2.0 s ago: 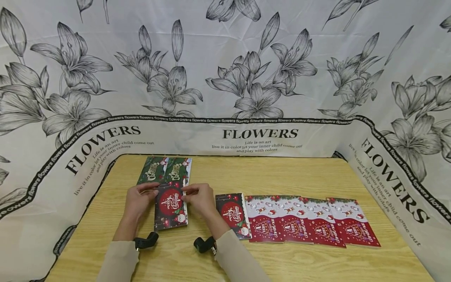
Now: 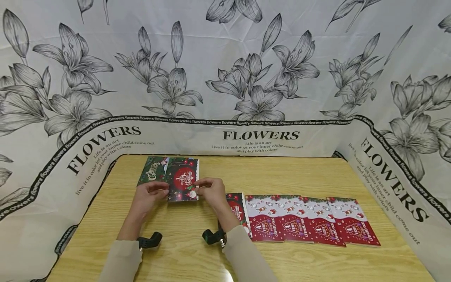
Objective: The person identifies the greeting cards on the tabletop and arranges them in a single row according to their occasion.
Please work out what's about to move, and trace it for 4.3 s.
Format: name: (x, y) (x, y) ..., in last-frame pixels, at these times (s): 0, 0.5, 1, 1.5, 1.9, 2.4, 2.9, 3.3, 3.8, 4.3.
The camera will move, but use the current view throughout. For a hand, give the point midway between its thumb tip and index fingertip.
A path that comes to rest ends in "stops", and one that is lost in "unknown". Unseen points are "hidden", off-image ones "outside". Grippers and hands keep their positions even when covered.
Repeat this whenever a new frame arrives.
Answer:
black Christmas card with red circle: (184, 179) (185, 180) (190, 180) (198, 172) (201, 170) (202, 171) stops
left hand: (176, 187) (179, 188) (183, 187) (193, 178) (196, 176) stops
right hand: (202, 186) (204, 185) (209, 186) (217, 178) (219, 174) (221, 176) stops

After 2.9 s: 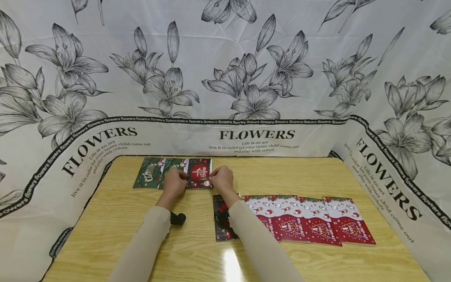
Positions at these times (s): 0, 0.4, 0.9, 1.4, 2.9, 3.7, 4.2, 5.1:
left hand: (195, 178) (195, 178) (195, 179) (195, 179) (204, 175) (223, 193) (224, 196) (225, 199)
right hand: (218, 178) (218, 179) (218, 180) (217, 180) (227, 176) (242, 187) (246, 190) (244, 195)

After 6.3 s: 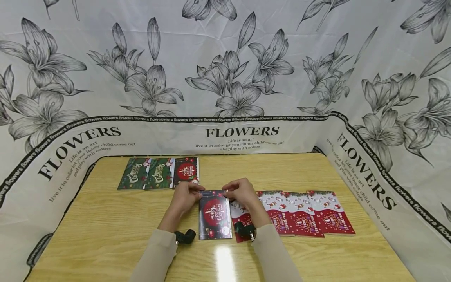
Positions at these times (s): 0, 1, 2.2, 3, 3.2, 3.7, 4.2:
black Christmas card with red circle: (215, 213) (220, 200) (219, 183) (211, 174) stops
left hand: (211, 192) (214, 190) (212, 191) (207, 185) stops
right hand: (230, 191) (240, 179) (242, 175) (232, 184) stops

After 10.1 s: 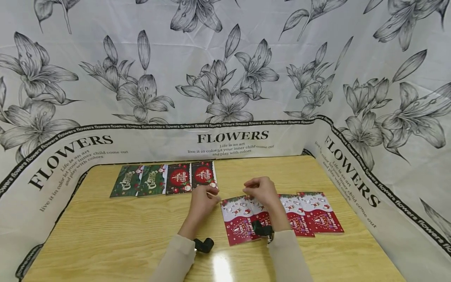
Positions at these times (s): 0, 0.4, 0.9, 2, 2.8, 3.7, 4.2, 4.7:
red and white Christmas card: (240, 220) (240, 220) (240, 218) (241, 222) (242, 222) (236, 216) (234, 212) (238, 199)
left hand: (227, 194) (230, 201) (230, 203) (230, 204) (232, 202) (226, 195) (226, 191) (232, 200)
right hand: (251, 187) (253, 194) (253, 194) (251, 197) (254, 196) (249, 192) (250, 188) (259, 180)

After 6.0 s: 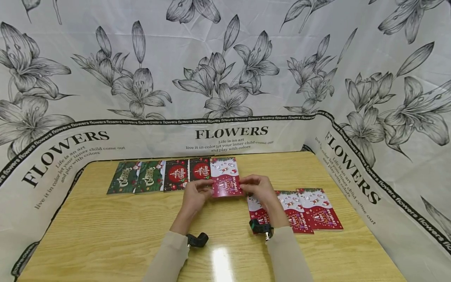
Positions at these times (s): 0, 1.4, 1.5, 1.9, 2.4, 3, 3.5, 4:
left hand: (221, 186) (221, 184) (221, 183) (223, 176) stops

